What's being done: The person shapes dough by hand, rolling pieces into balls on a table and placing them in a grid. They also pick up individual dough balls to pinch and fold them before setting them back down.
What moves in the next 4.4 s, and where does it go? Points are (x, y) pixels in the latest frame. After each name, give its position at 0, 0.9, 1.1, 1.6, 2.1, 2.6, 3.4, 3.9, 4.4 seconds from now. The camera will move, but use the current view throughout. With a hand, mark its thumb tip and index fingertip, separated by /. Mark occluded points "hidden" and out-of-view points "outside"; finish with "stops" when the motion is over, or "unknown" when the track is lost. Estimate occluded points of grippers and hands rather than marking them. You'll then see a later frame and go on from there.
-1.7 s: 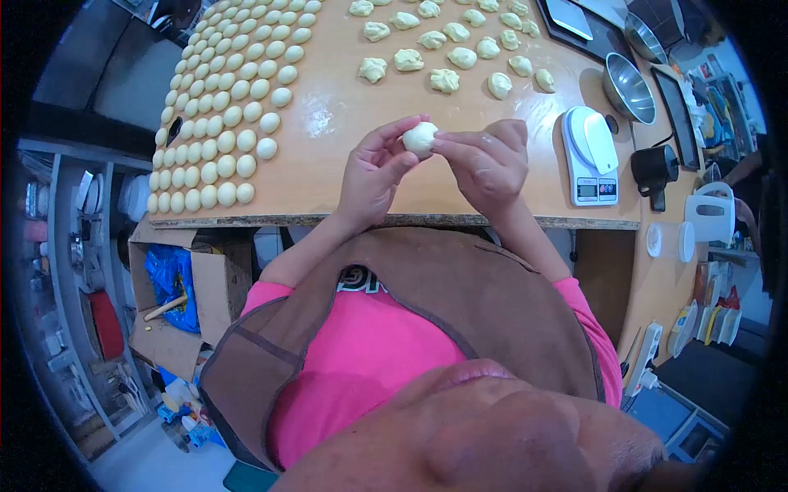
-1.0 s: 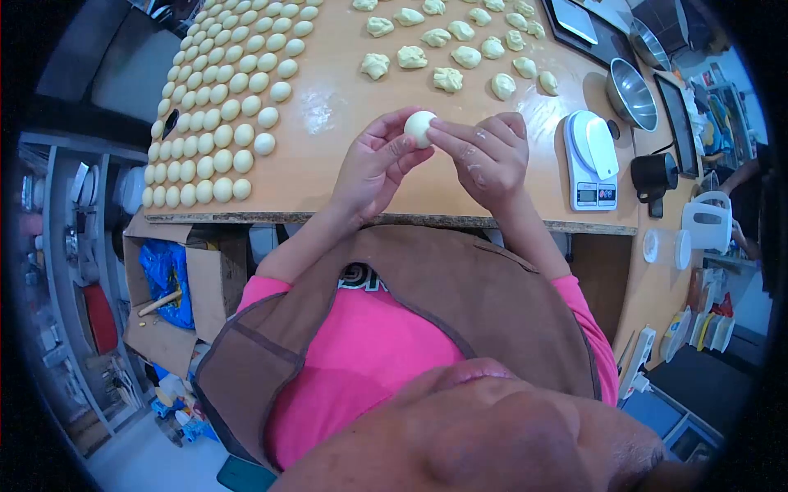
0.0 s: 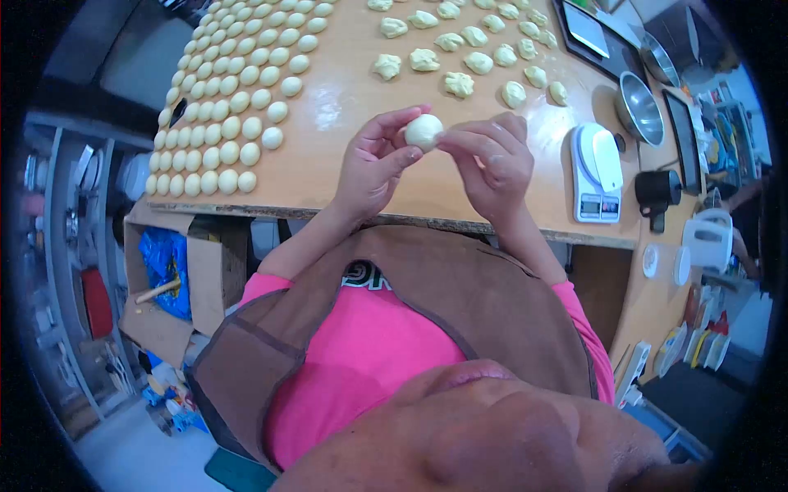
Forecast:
smooth pale dough ball: (424, 132) (273, 165) stops
pale dough piece: (387, 66) (387, 66) (387, 66) (387, 66) (422, 72) (466, 82) (498, 84) (503, 84) (496, 85)
left hand: (417, 150)/(414, 107) (280, 174)/(265, 142) (276, 175)/(260, 145) (278, 163)/(251, 137) (280, 139)/(254, 115) (280, 141)/(268, 126) (289, 109)/(270, 98) (287, 111)/(277, 102) (283, 169)/(264, 148)
right hand: (444, 143)/(440, 138) (490, 106)/(500, 96) (486, 106)/(496, 95) (455, 103)/(459, 85) (370, 69)/(360, 55) (457, 76)/(449, 50) (490, 78)/(492, 51) (495, 77)/(497, 50) (487, 82)/(488, 54)

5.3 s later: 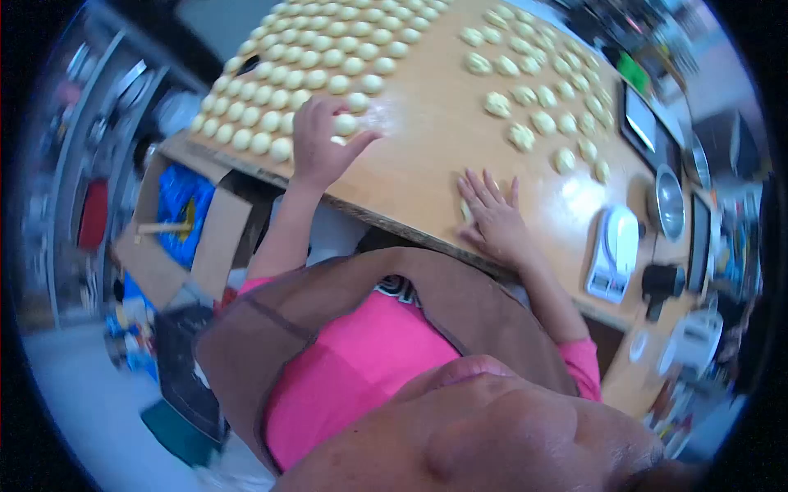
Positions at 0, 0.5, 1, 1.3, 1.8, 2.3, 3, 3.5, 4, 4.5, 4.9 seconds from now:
pale dough piece: (469, 209) (484, 198) (486, 195) (471, 200) hidden hidden hidden hidden hidden hidden hidden
left hand: (378, 132)/(345, 103) (383, 112)/(366, 96) (375, 117)/(360, 100) (368, 110)/(353, 96) (375, 116)/(363, 99) (381, 117)/(370, 102) (408, 150)/(399, 143) (410, 155)/(402, 148) (415, 160)/(406, 152) (417, 162)/(411, 155) (413, 155)/(408, 150)
right hand: (460, 214)/(465, 178) (467, 230)/(457, 195) (483, 198)/(485, 183) (458, 233)/(454, 205) (477, 187)/(484, 175) (449, 163)/(455, 161) (469, 197)/(474, 189) (484, 178)/(490, 175) (480, 174)/(482, 164) (467, 169)/(473, 166) (452, 190)/(461, 180)

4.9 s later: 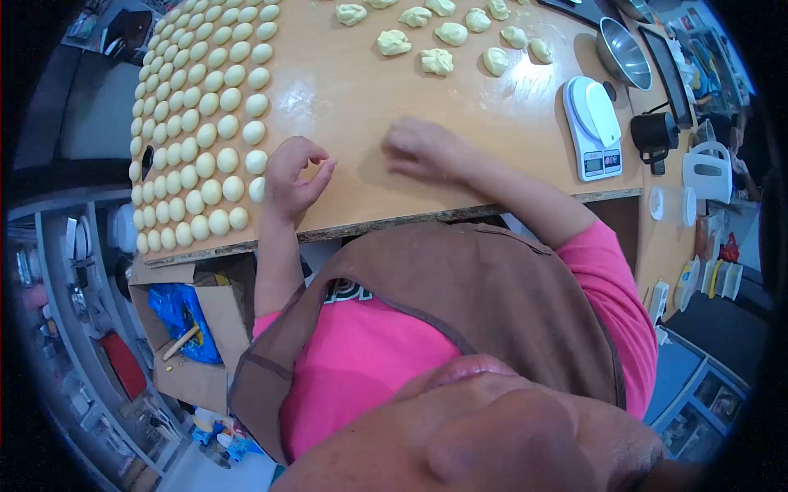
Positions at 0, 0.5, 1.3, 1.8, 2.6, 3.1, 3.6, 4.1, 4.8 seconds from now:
pale dough piece: hidden (453, 152) (435, 132) (442, 141) (453, 155) (451, 136) (439, 153) (457, 166) (428, 153)
left hand: (331, 157)/(322, 156) (322, 154)/(312, 155) (322, 150)/(314, 151) (323, 152)/(314, 153) (319, 151)/(311, 153) (328, 151)/(320, 151) (331, 153)/(323, 154) (352, 163)/(340, 165) (405, 153)/(428, 126)
right hand: (393, 163)/(396, 149) (432, 161)/(435, 143) (417, 144)/(422, 128) (410, 167)/(419, 150) (438, 170)/(444, 148) (436, 155)/(439, 128) (422, 170)/(423, 141) (446, 191)/(448, 152) (461, 187)/(472, 173)

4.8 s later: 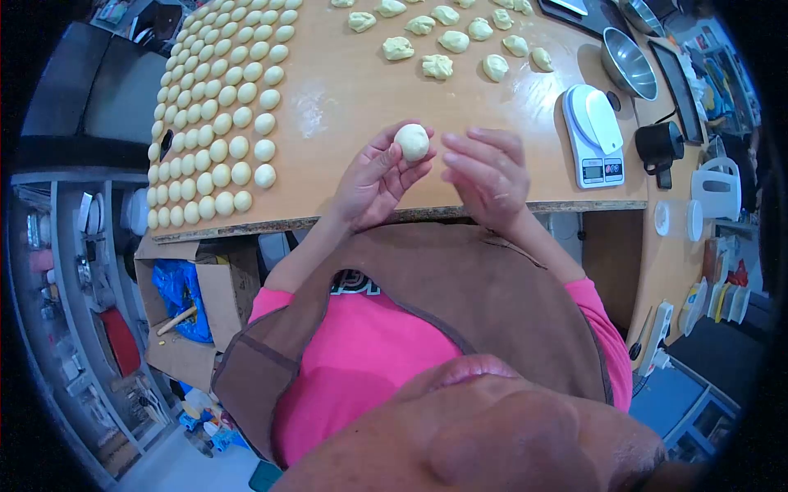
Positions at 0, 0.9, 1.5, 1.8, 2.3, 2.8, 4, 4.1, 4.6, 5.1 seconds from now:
pale dough piece: (411, 141) (401, 140) (348, 170) (276, 182) (267, 117) outside hidden hidden outside hidden
pale dough piece: hidden hidden hidden hidden hidden outside outside outside (409, 16) (466, 147)
left hand: (388, 140)/(413, 118) (396, 146)/(402, 111) (375, 168)/(373, 133) (285, 187)/(267, 161) (279, 124)/(265, 93) outside outside outside (482, 93)/(487, 88) (227, 148)/(217, 61)
right hand: (436, 170)/(442, 153) (433, 148)/(430, 140) (398, 165)/(390, 149) (427, 132)/(434, 81) (438, 98)/(448, 60) (444, 93)/(452, 57) (446, 92)/(460, 54) (450, 90)/(465, 53) (457, 85)/(463, 57) (461, 156)/(443, 115)

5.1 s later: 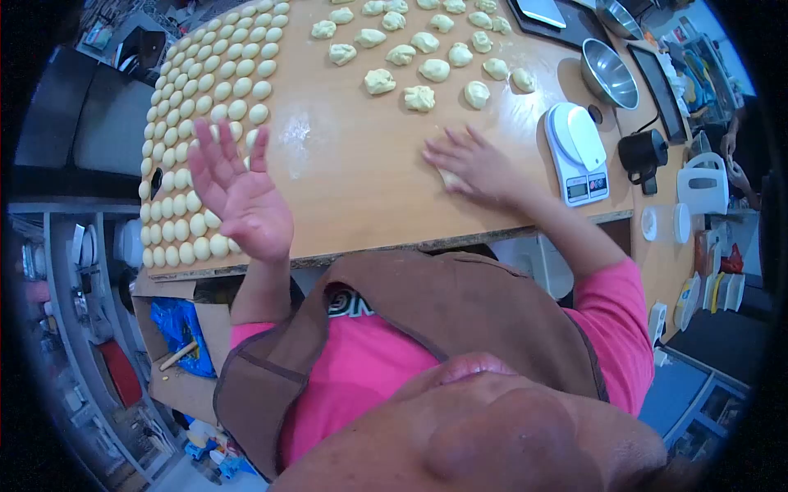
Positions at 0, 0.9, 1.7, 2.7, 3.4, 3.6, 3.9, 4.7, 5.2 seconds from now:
pale dough piece: (451, 178) hidden (416, 164) (416, 164) (416, 164) (416, 164) hidden hidden hidden
left hand: (222, 219)/(201, 122) (271, 182)/(213, 158) (285, 182)/(229, 150) (286, 175)/(226, 144) (280, 175)/(227, 140) (284, 181)/(232, 142) (283, 174)/(230, 139) (290, 172)/(239, 135) unknown
right hand: (447, 189)/(426, 149) (371, 178)/(374, 159) (463, 105)/(509, 69) (470, 102)/(479, 62) (464, 135)/(478, 87) (475, 153)/(491, 111) (388, 159)/(380, 137) (363, 216)/(343, 185) (410, 208)/(403, 196)

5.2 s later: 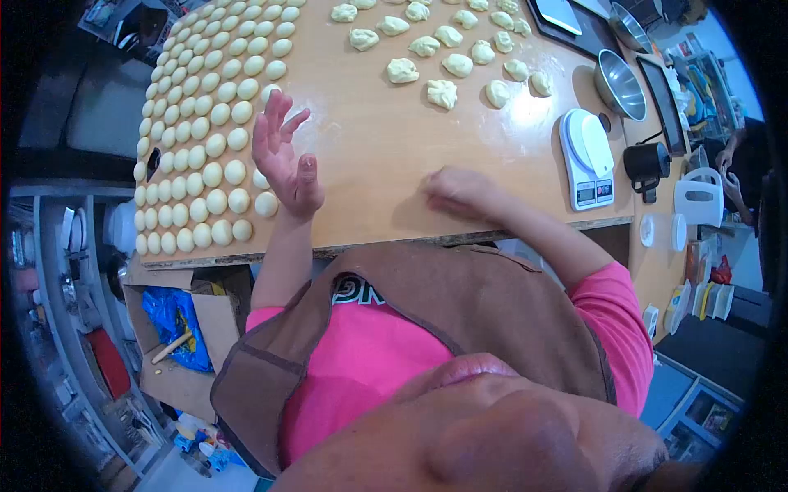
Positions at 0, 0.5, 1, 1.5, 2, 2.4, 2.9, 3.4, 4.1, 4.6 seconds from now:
right hand: (429, 202)/(422, 190) (419, 152)/(420, 141) (395, 168)/(396, 156) (417, 194)/(421, 182) (438, 181)/(446, 166) (435, 180)/(441, 172) (426, 159)/(435, 151) (407, 184)/(419, 173) (416, 179)/(424, 166) (444, 178)/(454, 163)

